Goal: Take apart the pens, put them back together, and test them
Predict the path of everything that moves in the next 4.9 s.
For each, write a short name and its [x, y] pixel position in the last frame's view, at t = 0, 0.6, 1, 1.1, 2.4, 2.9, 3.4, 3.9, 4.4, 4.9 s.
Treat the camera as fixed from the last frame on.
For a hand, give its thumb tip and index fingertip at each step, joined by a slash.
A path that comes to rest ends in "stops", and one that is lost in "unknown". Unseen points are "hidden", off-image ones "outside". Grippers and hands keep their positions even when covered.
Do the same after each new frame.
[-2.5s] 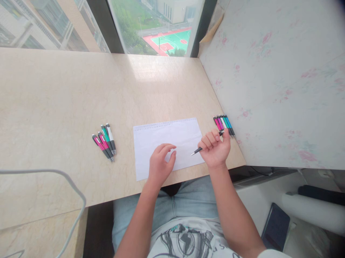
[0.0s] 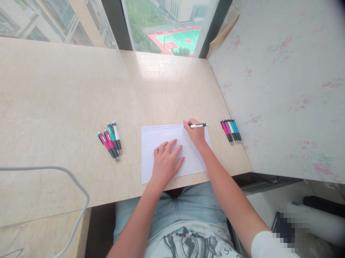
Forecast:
white pen with black grip: [196, 126] [197, 125] [199, 128] [200, 128] [198, 126] [198, 125] [209, 126] [214, 143] [213, 147] [214, 149]
left hand: [181, 157]/[182, 147] [181, 157]/[182, 147] [181, 157]/[182, 147] [181, 157]/[182, 147] [181, 158]/[182, 147] [182, 157]/[181, 147] [181, 157]/[182, 147] [181, 156]/[181, 147] [181, 156]/[182, 147] [198, 167]/[202, 162]
right hand: [185, 121]/[189, 129] [185, 120]/[189, 129] [186, 120]/[186, 125] [188, 119]/[188, 128] [187, 119]/[191, 129] [187, 120]/[191, 129] [205, 115]/[197, 125] [208, 135]/[208, 131] [213, 134]/[211, 129] [215, 135]/[213, 126]

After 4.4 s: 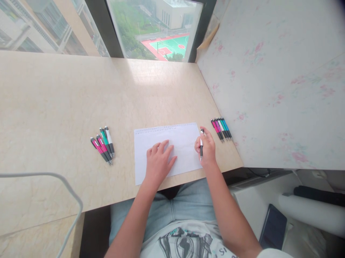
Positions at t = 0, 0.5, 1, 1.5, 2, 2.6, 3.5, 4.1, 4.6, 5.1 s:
white pen with black grip: [202, 145] [202, 146] [203, 141] [209, 139] [214, 128] [213, 128] [215, 132] stops
white pen barrel with black clicker: [109, 138] [109, 138] [109, 138] [109, 138] [109, 138] [109, 138] [109, 138] [124, 136] [128, 134] [165, 155]
black pen grip section: [112, 148] [112, 148] [112, 148] [112, 148] [112, 148] [112, 148] [112, 148] [118, 145] [124, 143] [171, 173]
green pen with black grip: [106, 142] [106, 142] [106, 142] [106, 142] [106, 142] [106, 142] [107, 140] [120, 135] [121, 134] [117, 141]
pink pen with black grip: [103, 148] [103, 148] [103, 148] [103, 148] [103, 148] [103, 148] [103, 145] [114, 137] [115, 135] [112, 143]
pink pen with black grip: [100, 150] [100, 150] [100, 150] [100, 150] [100, 150] [100, 150] [99, 146] [109, 138] [110, 136] [108, 146]
left hand: [174, 156]/[174, 148] [189, 165]/[192, 159] [179, 161]/[181, 154] [177, 163]/[180, 156] [177, 162]/[180, 155] [177, 163]/[180, 156] [110, 148]/[104, 146] [122, 146]/[119, 142] [126, 143]/[125, 139] [167, 161]/[171, 158]
right hand: [202, 133]/[201, 128] [203, 133]/[202, 125] [200, 140]/[198, 137] [209, 142]/[209, 142] [216, 132]/[216, 133] [216, 132]/[216, 131] [186, 154]/[185, 156] [186, 154]/[184, 157] [185, 154]/[183, 156] [182, 152]/[179, 152]

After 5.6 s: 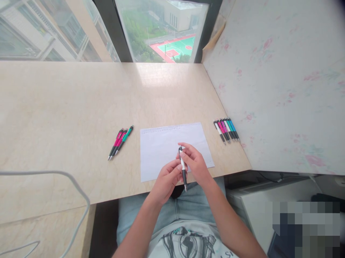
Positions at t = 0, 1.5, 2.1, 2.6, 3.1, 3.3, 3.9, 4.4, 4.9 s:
white pen barrel with black clicker: [182, 161] [174, 157] [170, 155] [175, 162] [174, 157] [175, 157] [169, 155] stops
black pen grip section: [184, 178] [191, 155] [188, 153] [192, 152] [192, 152] [191, 154] [186, 154] stops
left hand: [183, 165]/[188, 165] [170, 155]/[176, 155] [167, 155]/[172, 153] [177, 163]/[179, 159] [172, 157]/[176, 155] [173, 155]/[177, 157] [167, 154]/[172, 153] stops
right hand: [182, 153]/[178, 145] [197, 152]/[188, 155] [196, 150]/[184, 151] [199, 145]/[189, 151] [193, 149]/[185, 154] [191, 152]/[184, 156] [184, 157]/[184, 154] [182, 159]/[183, 152] [184, 152]/[184, 155]

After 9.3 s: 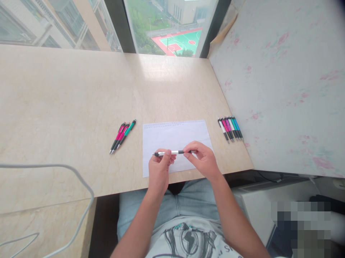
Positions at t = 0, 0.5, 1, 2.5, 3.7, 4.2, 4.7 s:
black pen grip section: [186, 152] [186, 151] [186, 151] [186, 151] [186, 152] [191, 150] [197, 149]
right hand: [185, 154]/[184, 153] [186, 154]/[186, 154] [186, 155]/[186, 153] [186, 154]/[186, 147] [187, 153]/[185, 148] [194, 147]/[193, 149] [194, 153]/[194, 149]

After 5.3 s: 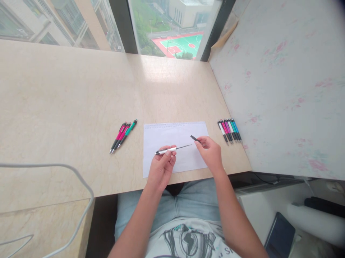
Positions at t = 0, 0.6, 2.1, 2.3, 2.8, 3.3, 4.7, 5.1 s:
white pen barrel with black clicker: [166, 150] [166, 151] [166, 151] [165, 151] [166, 151] [165, 150] [160, 149] [159, 149]
thin pen ink refill: [183, 146] [183, 147] [183, 147] [183, 147] [183, 151] [183, 151] [179, 151] [184, 155]
right hand: [196, 142]/[197, 141] [196, 138]/[198, 135] [195, 136]/[197, 135] [196, 136]/[198, 135] [188, 153]/[186, 153] [187, 153]/[186, 153] [186, 148]/[181, 150] [193, 159]/[191, 161]

